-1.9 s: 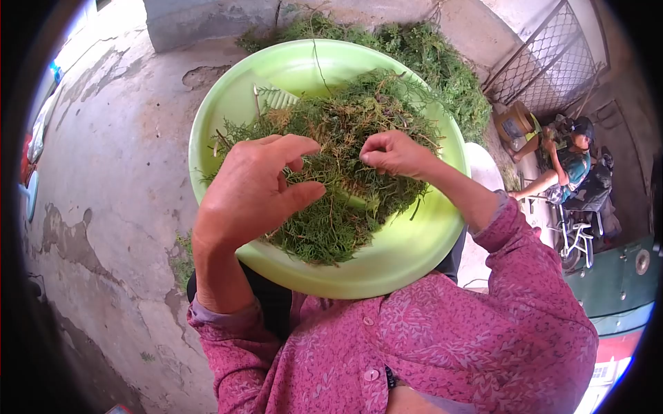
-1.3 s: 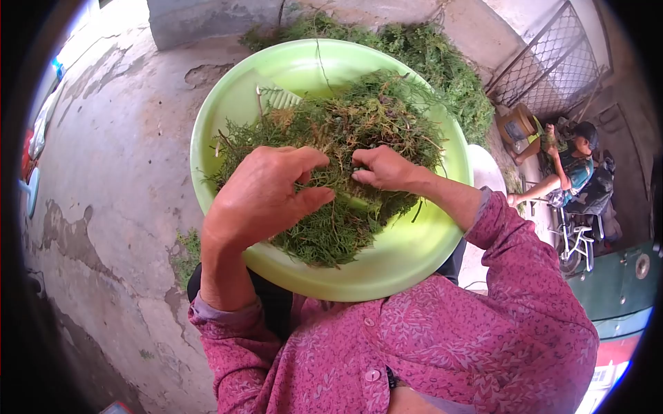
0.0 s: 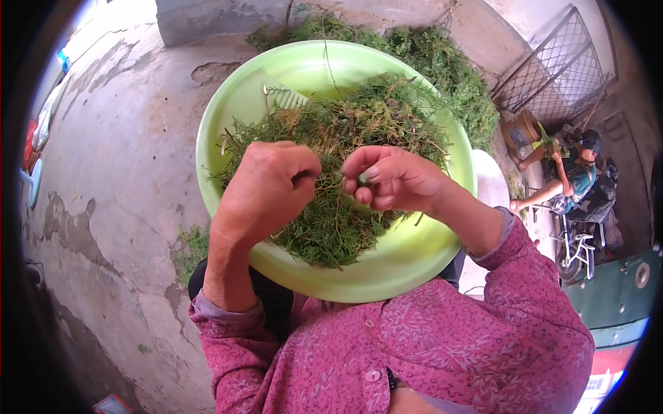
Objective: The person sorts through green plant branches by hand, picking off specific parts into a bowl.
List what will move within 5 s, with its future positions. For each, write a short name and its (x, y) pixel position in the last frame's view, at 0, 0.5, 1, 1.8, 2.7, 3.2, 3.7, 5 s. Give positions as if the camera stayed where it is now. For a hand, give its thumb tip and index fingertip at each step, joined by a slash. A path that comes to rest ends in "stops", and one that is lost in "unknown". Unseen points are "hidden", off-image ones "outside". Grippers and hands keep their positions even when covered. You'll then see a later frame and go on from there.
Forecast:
left hand: (305, 173)/(309, 169) (317, 196)/(316, 165) (320, 196)/(319, 165) (320, 195)/(323, 162) (320, 190)/(324, 157) (320, 191)/(316, 161) (318, 199)/(316, 169) (497, 213)/(509, 189)
right hand: (360, 170)/(354, 171) (361, 172)/(363, 166) (362, 170)/(363, 165) (525, 151)/(534, 143) (363, 161)/(354, 148) (392, 128)/(391, 120) (397, 122)/(396, 117) (510, 200)/(477, 204)

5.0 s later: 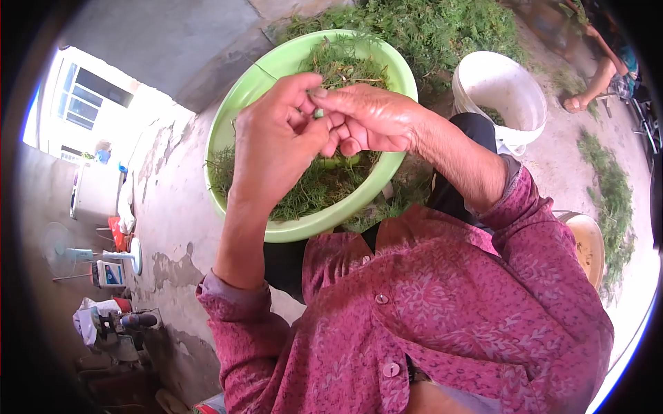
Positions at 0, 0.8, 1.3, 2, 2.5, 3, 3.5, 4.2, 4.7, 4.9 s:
green cypress sprig: hidden hidden (258, 87) (342, 50) (351, 50) (359, 50) (350, 52) (273, 160) hidden hidden
left hand: (320, 119)/(317, 88) (310, 155)/(314, 138) (256, 94)/(261, 92) (326, 47)/(330, 43) (335, 44)/(341, 40) (342, 41)/(348, 37) (336, 46)/(344, 43) (257, 164)/(261, 164) (308, 141)/(305, 128) (306, 127)/(305, 118)
right hand: (316, 98)/(308, 122) (371, 8)/(363, 19) (366, 44)/(360, 53) (366, 58)/(353, 63) (368, 53)/(360, 62) (375, 47)/(366, 56) (384, 59)/(375, 58) (496, 29)/(490, 23) (421, 37)/(423, 33) (419, 51)/(423, 52)

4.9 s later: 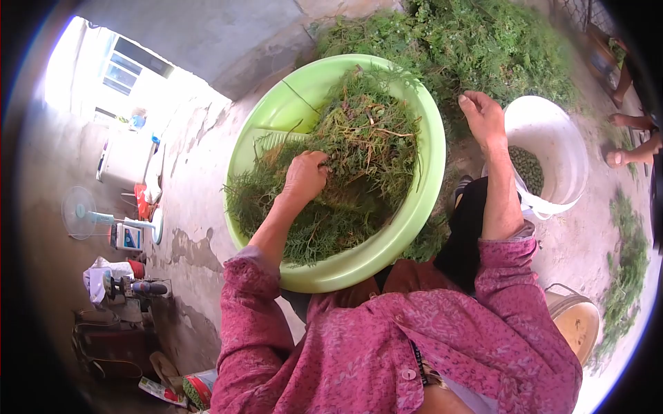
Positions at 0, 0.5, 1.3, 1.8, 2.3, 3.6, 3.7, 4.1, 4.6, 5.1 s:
small cypress twig with cone: hidden hidden hidden hidden hidden hidden hidden hidden (351, 138) (380, 139)
left hand: (326, 169)/(326, 157) (319, 171)/(318, 159) (318, 182)/(327, 172) (311, 197)/(311, 189) (339, 189)/(339, 174) (337, 178)/(339, 171) (335, 180)/(337, 171) (334, 179)/(332, 173) (342, 132)/(352, 128) (380, 140)/(381, 118)
right hand: (461, 100)/(467, 98) (450, 105)/(456, 103) (346, 195)/(357, 182) (359, 195)/(358, 190) (401, 91)/(395, 92) (386, 129)/(380, 136) (386, 129)/(380, 134) (385, 128)/(380, 136) (384, 126)/(380, 144) (386, 126)/(381, 134)

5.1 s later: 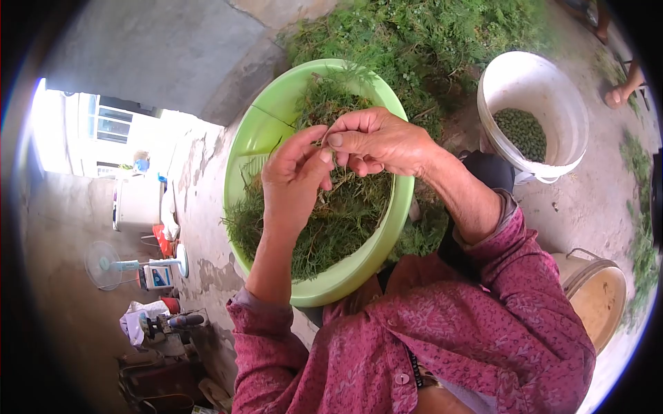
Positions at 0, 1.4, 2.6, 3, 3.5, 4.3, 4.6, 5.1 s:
handful of small green cypress cones: hidden (365, 139) (369, 151) (366, 146) (367, 149) (364, 155) stops
left hand: (329, 156)/(328, 131) (333, 185)/(334, 175) (334, 208)/(337, 191) (313, 231)/(318, 215) (340, 211)/(338, 202) (325, 185)/(326, 182) (330, 187)/(328, 178) (307, 181)/(301, 174)
right hand: (331, 141)/(331, 148) (348, 117)/(340, 133) (337, 134)/(333, 147) (339, 130)/(335, 145) (339, 130)/(334, 145) (336, 140)/(333, 148) (335, 142)/(332, 149) (333, 134)/(330, 146)

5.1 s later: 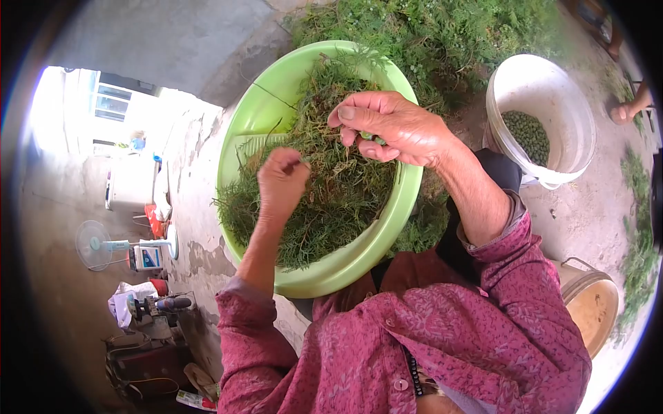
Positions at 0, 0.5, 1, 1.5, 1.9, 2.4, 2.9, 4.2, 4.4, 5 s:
left hand: (306, 165)/(300, 158) (294, 158)/(292, 154) (304, 173)/(300, 166) (337, 148)/(331, 140) (325, 163)/(325, 160) (302, 160)/(304, 151) (313, 163)/(313, 152) (320, 182)/(316, 166) (306, 169)/(308, 160) (322, 149)/(330, 140)
right hand: (341, 114)/(336, 128) (348, 118)/(345, 130) (340, 127)/(339, 135) (331, 137)/(334, 137) (352, 150)/(347, 154) (351, 118)/(348, 126) (348, 114)/(346, 124) (347, 121)/(344, 129) (347, 125)/(344, 131) (339, 174)/(347, 148)

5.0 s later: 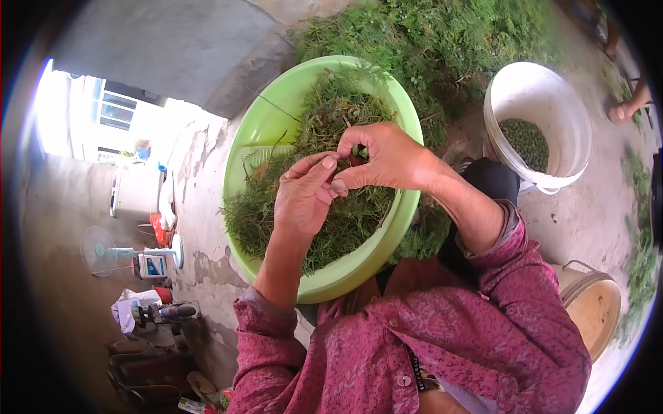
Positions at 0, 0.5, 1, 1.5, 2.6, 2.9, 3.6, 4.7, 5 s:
handful of small green cypress cones: (362, 153) (417, 126) (495, 92) hidden hidden hidden hidden hidden hidden
left hand: (326, 162)/(333, 152) (328, 187)/(338, 179) (286, 221)/(282, 201) (244, 218)/(235, 199) (230, 220)/(237, 208) (233, 220)/(237, 210) (238, 223)/(241, 212) stops
right hand: (343, 184)/(349, 160) (345, 194)/(342, 177) (466, 94)/(470, 83) (428, 106)/(432, 72) (334, 177)/(335, 167) (317, 193)/(322, 187) (420, 49)/(425, 10) (313, 158)/(299, 141) (293, 177)/(275, 157)

